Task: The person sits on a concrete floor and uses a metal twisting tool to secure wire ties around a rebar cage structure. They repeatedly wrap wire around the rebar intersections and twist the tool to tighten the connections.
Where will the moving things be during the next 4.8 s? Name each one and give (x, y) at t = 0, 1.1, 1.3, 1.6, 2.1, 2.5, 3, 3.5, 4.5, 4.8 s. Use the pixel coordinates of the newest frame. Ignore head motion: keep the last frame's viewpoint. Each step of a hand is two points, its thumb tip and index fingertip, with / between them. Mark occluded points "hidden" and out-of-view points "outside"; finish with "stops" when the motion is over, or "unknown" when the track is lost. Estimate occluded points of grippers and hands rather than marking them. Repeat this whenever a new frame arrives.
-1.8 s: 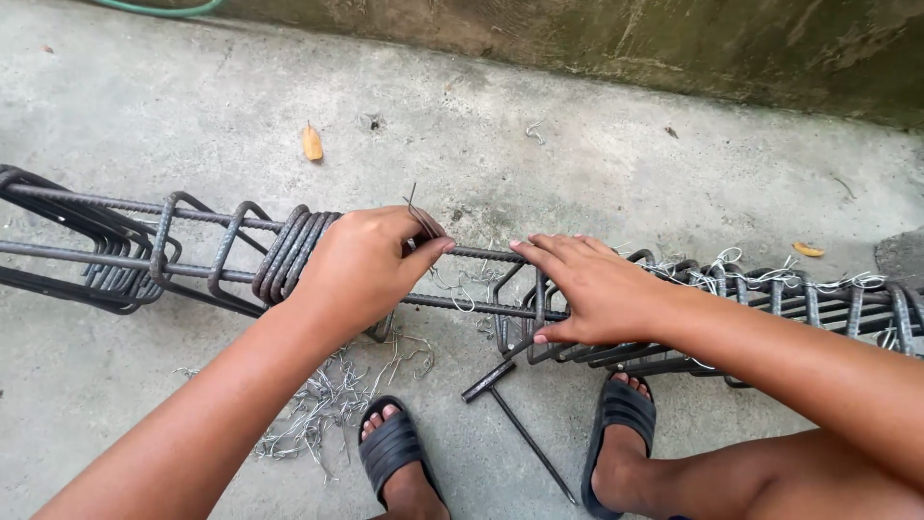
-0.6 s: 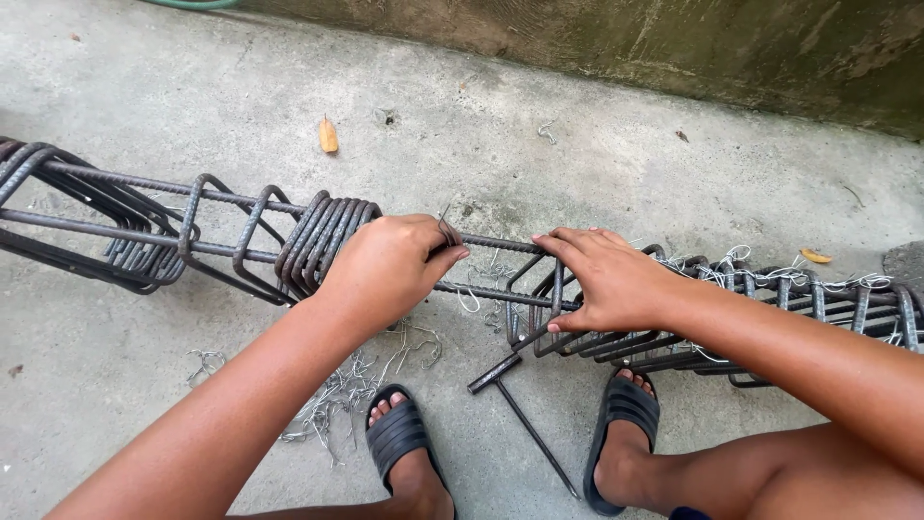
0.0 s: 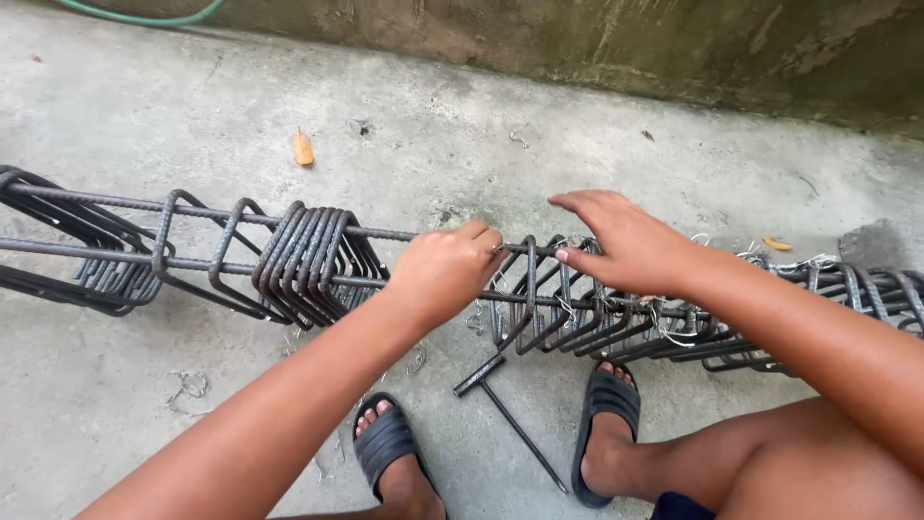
small bunch of tie wires: (497, 250) (509, 266) (516, 261) (513, 258) (514, 273) (517, 298) (543, 306) (533, 302) (517, 280) (513, 284)
rectangular rebar stirrup: (515, 293) (514, 302) (520, 298) (520, 300) (520, 295) (535, 290) (540, 304) (532, 318) (530, 296) (519, 300)
left hand: (498, 253)/(486, 252) (522, 280)/(526, 276) (526, 281)/(528, 276) (528, 279)/(525, 278) (528, 291)/(523, 288) (528, 305)/(525, 304) (529, 318)/(530, 316) (534, 313)/(528, 300) (522, 304)/(520, 282) (503, 294)/(518, 286)
right hand: (558, 256)/(556, 203) (567, 334)/(569, 313) (558, 341)/(563, 312) (543, 325)/(565, 312) (548, 318)/(559, 315) (544, 308)/(554, 298) (546, 289)/(550, 280) (533, 273)/(535, 267) (536, 321)/(523, 233) (526, 333)/(516, 239)

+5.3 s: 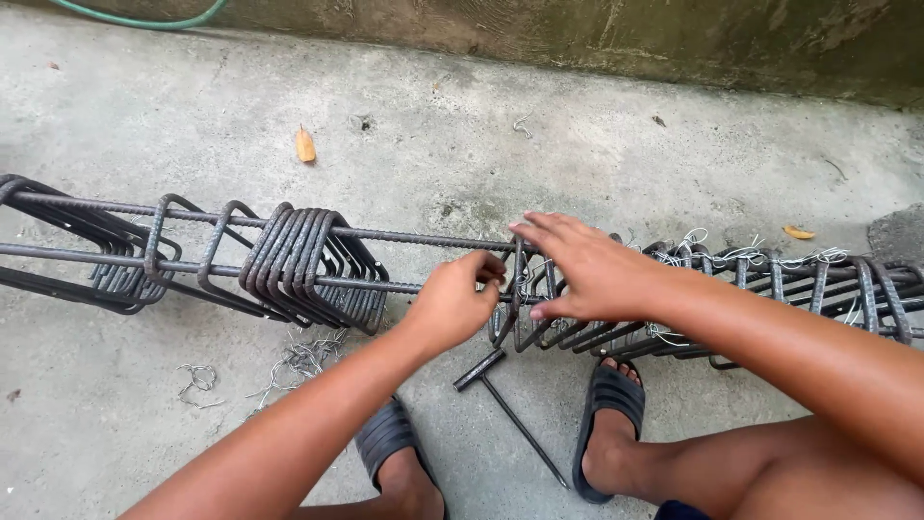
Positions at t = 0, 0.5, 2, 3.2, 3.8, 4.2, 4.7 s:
T-handled metal twisting tool: (505, 409) (505, 409) (444, 407) (294, 373) (250, 403) (280, 407) (300, 398)
pile of wire scraps: (306, 358) (306, 358) (306, 358) (305, 395) (294, 422) (319, 385) (350, 379)
left hand: (490, 287)/(498, 278) (415, 377)/(413, 376) (436, 362)/(419, 358) (313, 371)/(306, 367) (272, 382)/(275, 378) (311, 385)/(305, 382) (333, 366)/(328, 358)
right hand: (532, 312)/(519, 224) (722, 241)/(723, 215) (741, 248)/(742, 244) (736, 234)/(738, 231) (733, 236)/(740, 236) (732, 233)/(742, 232) (731, 238)/(740, 241)

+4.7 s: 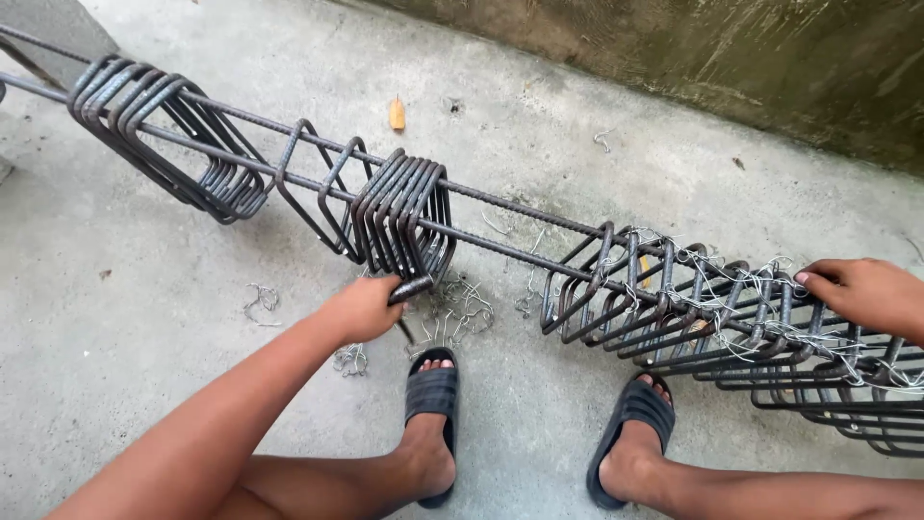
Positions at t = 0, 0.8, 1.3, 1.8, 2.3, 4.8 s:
T-handled metal twisting tool: (400, 306) (400, 283) (361, 308) (415, 305) (389, 306) (371, 267)
pile of wire scraps: (433, 309) (445, 298) (441, 302) (453, 299) (449, 301) (466, 298)
left hand: (397, 309)/(392, 301) (398, 296)/(391, 290) (348, 317)/(348, 316) (413, 318)/(409, 314) (365, 320)/(368, 317) (364, 291)/(353, 284)
right hand: (806, 277)/(812, 284) (811, 269)/(821, 272) (812, 270)/(821, 274) (812, 270)/(822, 274) (823, 266)/(824, 268) unknown

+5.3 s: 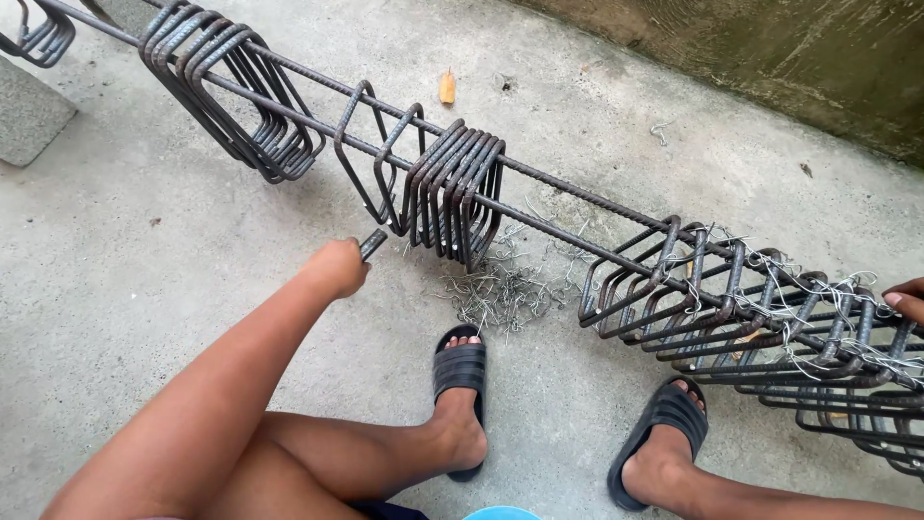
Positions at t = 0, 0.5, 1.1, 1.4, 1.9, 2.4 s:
T-handled metal twisting tool: (367, 251) (476, 306) (522, 284) (508, 295) (550, 295) (580, 318)
pile of wire scraps: (500, 293) (517, 291) (555, 307) (560, 307) (650, 326) (650, 326)
left hand: (367, 270)/(348, 260) (469, 321)/(464, 310) (509, 297)/(498, 289) (501, 307)/(488, 296) (539, 311)/(536, 285) (555, 325)/(557, 304)

